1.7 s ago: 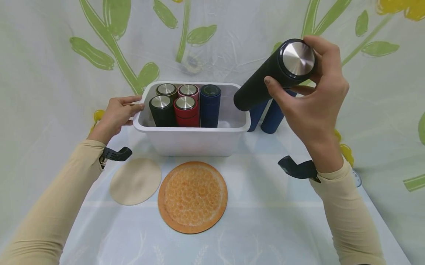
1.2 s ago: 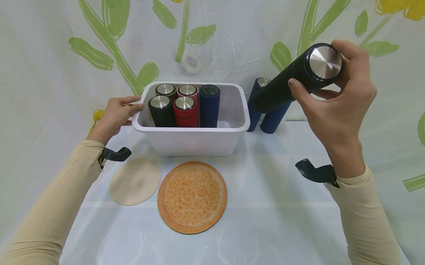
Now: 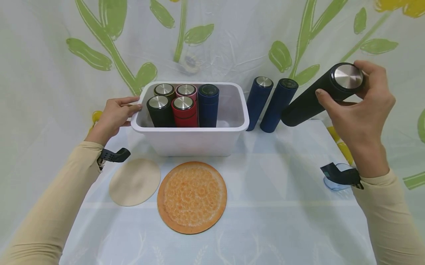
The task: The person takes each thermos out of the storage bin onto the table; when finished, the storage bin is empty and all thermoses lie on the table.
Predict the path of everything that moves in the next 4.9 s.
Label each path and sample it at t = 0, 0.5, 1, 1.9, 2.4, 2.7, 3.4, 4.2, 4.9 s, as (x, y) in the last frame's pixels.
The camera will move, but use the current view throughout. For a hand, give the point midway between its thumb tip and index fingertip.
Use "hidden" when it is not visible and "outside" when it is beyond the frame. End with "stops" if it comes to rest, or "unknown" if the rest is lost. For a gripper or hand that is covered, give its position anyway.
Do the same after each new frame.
black thermos with silver lid: hidden hidden (321, 104) (304, 108) (301, 110) (301, 109) (302, 107) (301, 113) (301, 113)
right hand: (336, 76) (338, 81) (336, 81) (317, 88) (314, 90) (314, 88) (313, 85) (320, 84) (314, 82)

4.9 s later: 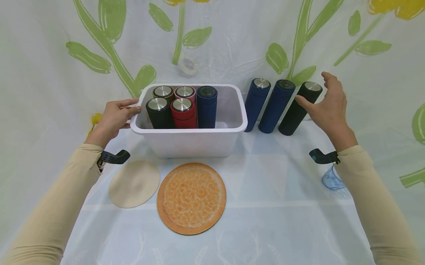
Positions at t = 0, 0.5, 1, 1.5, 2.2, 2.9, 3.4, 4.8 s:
right hand: (310, 83) (297, 86) (282, 88) (265, 91) (244, 95) (227, 99) (218, 100) (203, 92)

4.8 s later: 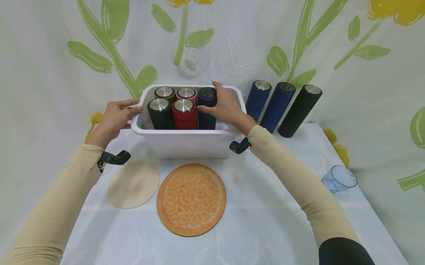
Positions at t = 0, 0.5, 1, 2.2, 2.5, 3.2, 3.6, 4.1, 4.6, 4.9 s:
blue thermos with dark lid: (207, 110) (206, 109) (208, 110) (224, 102) (228, 99) (243, 93) (262, 95) (289, 104) (310, 111) (326, 113)
right hand: (204, 93) (201, 94) (202, 99) (222, 91) (227, 88) (247, 86) (267, 90) (298, 100) (321, 106) (335, 107)

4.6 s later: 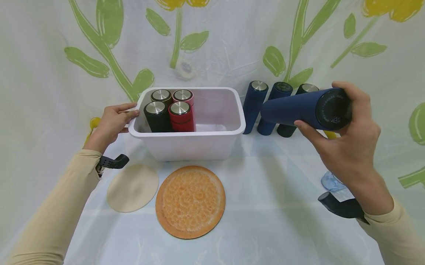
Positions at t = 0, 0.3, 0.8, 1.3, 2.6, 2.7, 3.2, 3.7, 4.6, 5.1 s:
blue thermos with dark lid: (304, 110) (321, 111) (339, 113) (353, 115) (345, 114) (343, 114) (333, 114) (327, 115) (317, 114) (315, 113)
right hand: (316, 104) (330, 105) (347, 105) (354, 106) (348, 101) (347, 101) (344, 97) (339, 98) (330, 93) (331, 93)

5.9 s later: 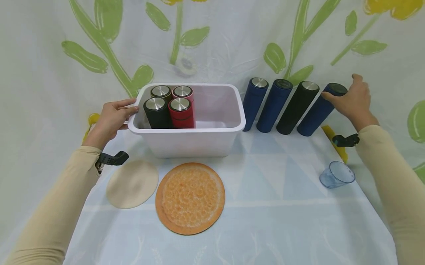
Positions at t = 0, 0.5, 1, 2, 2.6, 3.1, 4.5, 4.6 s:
right hand: (340, 82) (337, 71) (299, 70) (241, 93) (221, 103) (208, 109) (176, 108) (175, 108)

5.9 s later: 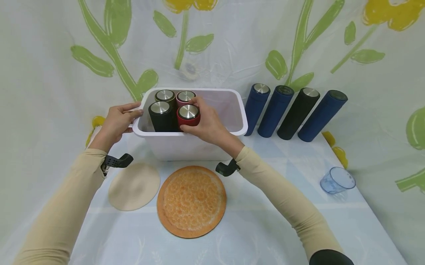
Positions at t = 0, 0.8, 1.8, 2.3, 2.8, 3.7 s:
red thermos with silver lid: (189, 119) (206, 114) (230, 92) (258, 82) (281, 87) (265, 120)
right hand: (182, 115) (202, 105) (236, 77) (273, 66) (298, 70) (273, 101)

